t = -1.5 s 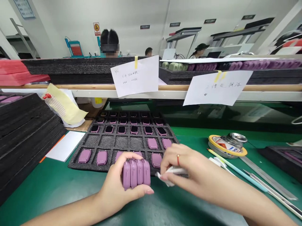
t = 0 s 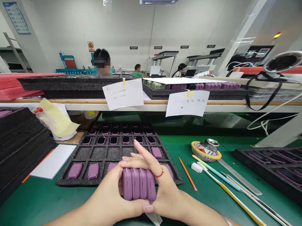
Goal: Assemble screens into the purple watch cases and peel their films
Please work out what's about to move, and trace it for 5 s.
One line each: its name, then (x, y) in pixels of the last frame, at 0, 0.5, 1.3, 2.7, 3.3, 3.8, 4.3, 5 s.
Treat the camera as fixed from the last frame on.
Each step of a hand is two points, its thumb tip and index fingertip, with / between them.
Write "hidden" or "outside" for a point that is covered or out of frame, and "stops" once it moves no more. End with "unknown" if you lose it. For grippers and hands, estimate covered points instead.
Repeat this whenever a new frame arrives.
purple watch case: (151, 185) (148, 186) (147, 188) (151, 185) (144, 190) (147, 192) (147, 183) (150, 187)
purple watch case: (143, 184) (140, 184) (140, 192) (143, 183) (136, 189) (139, 193) (140, 184) (142, 185)
purple watch case: (135, 184) (133, 184) (133, 195) (136, 178) (129, 189) (131, 196) (132, 187) (135, 184)
purple watch case: (127, 183) (125, 184) (125, 199) (128, 177) (121, 187) (123, 198) (125, 193) (127, 185)
left hand: (153, 206)/(142, 167) (152, 204)/(143, 165) (152, 205)/(150, 177) (144, 178)/(144, 168) (153, 201)/(144, 166) (147, 205)/(144, 173) (146, 201)/(143, 164) (159, 210)/(147, 170)
right hand: (130, 211)/(135, 143) (127, 199)/(133, 149) (134, 203)/(125, 151) (132, 190)/(141, 143) (130, 202)/(130, 163) (154, 161)/(136, 141) (128, 214)/(129, 146) (129, 206)/(139, 144)

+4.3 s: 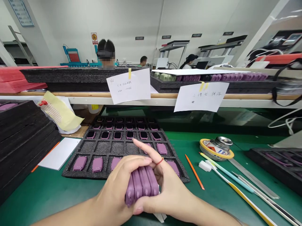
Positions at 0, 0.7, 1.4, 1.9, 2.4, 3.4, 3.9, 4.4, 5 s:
purple watch case: (153, 181) (157, 186) (155, 183) (143, 177) (141, 179) (140, 184) (138, 184) (139, 176) (132, 147)
purple watch case: (145, 182) (148, 183) (147, 181) (136, 178) (131, 179) (128, 182) (127, 175) (129, 183) (137, 177)
purple watch case: (137, 185) (140, 182) (139, 180) (129, 178) (125, 179) (123, 177) (123, 172) (125, 184) (129, 180)
purple watch case: (130, 190) (132, 182) (132, 181) (123, 178) (120, 178) (117, 173) hidden hidden (123, 183)
left hand: (152, 200)/(150, 162) (166, 211)/(153, 168) (163, 204)/(149, 164) (141, 167)/(150, 169) (131, 164)/(146, 165) (130, 175)/(143, 169) (138, 175)/(143, 169) (129, 160)/(148, 172) (136, 160)/(146, 169)
right hand: (132, 211)/(134, 141) (134, 204)/(146, 141) (135, 203)/(141, 141) (137, 194)/(132, 152) (167, 154)/(172, 164) outside/(136, 204) (135, 203)/(133, 164) (142, 179)/(136, 155) (140, 151)/(139, 146)

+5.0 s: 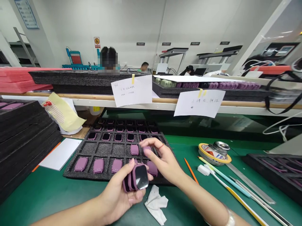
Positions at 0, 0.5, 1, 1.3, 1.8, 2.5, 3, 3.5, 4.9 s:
white wiping cloth: (156, 204) (156, 204) (156, 204) (156, 204) (156, 204) (156, 204) (156, 204) (154, 200) (228, 185)
purple watch case: (141, 177) (138, 178) (138, 181) (138, 183) (136, 180) (140, 179) (117, 148) (127, 155) (127, 155)
purple watch case: (131, 180) (129, 182) (128, 183) (127, 184) (126, 184) (129, 183) (141, 196) (122, 186) (132, 169)
purple watch case: (126, 183) (125, 186) (123, 185) (123, 186) (122, 186) (125, 186) (134, 195) (116, 188) (126, 169)
left hand: (138, 161)/(148, 170) (135, 159)/(144, 177) (134, 158)/(145, 172) (133, 159)/(146, 173) (130, 158)/(143, 172) (134, 160)/(145, 173) (163, 207)/(151, 198) (124, 185)/(129, 183) (144, 169)/(138, 171)
right hand: (142, 153)/(141, 148) (137, 189)/(143, 183) (154, 158)/(158, 166) (169, 156)/(175, 149) (152, 198)/(135, 195) (141, 192)/(137, 165) (115, 150)/(115, 141) (152, 206)/(147, 205) (153, 168)/(151, 168)

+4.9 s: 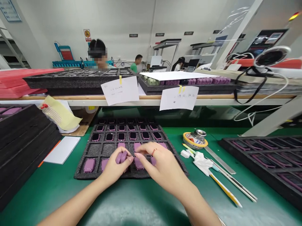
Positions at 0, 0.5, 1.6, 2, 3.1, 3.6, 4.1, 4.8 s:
purple watch case: (124, 157) (120, 166) (123, 169) (122, 169) (123, 167) (133, 150) (109, 149) (109, 149)
purple watch case: (119, 158) (114, 169) (116, 173) (115, 172) (116, 172) (122, 184) (125, 185) (123, 171)
left hand: (133, 156)/(129, 158) (119, 151)/(121, 167) (121, 154)/(132, 165) (119, 154)/(130, 166) (120, 155)/(128, 165) (126, 161)/(130, 188) (127, 166)/(137, 186) (120, 156)/(129, 170)
right hand: (139, 154)/(137, 154) (118, 180)/(120, 168) (137, 151)/(138, 148) (137, 163)/(133, 161) (123, 177)/(123, 155) (133, 153)/(133, 145) (112, 148)/(110, 141) (129, 163)/(130, 168)

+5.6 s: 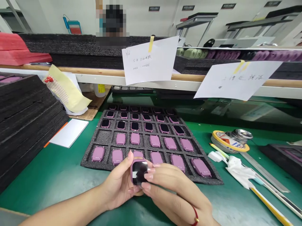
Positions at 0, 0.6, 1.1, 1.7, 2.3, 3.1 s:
purple watch case: (140, 173) (141, 172) (142, 173) (140, 173) (140, 176) (104, 136)
left hand: (134, 149)/(148, 168) (137, 152)/(149, 170) (137, 149)/(150, 170) (136, 151)/(149, 169) (137, 149)/(147, 175) (107, 129)/(108, 130)
right hand: (156, 190)/(144, 186) (158, 170)/(152, 169) (162, 171)/(158, 170) (151, 188)/(140, 186) (137, 192)/(141, 160) (146, 132)/(143, 123)

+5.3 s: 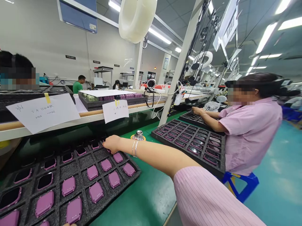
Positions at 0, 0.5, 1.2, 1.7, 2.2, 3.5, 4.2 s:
right hand: (109, 153)/(107, 149) outside outside/(59, 191) outside/(61, 190) outside/(62, 191) outside/(62, 189) outside/(57, 180)

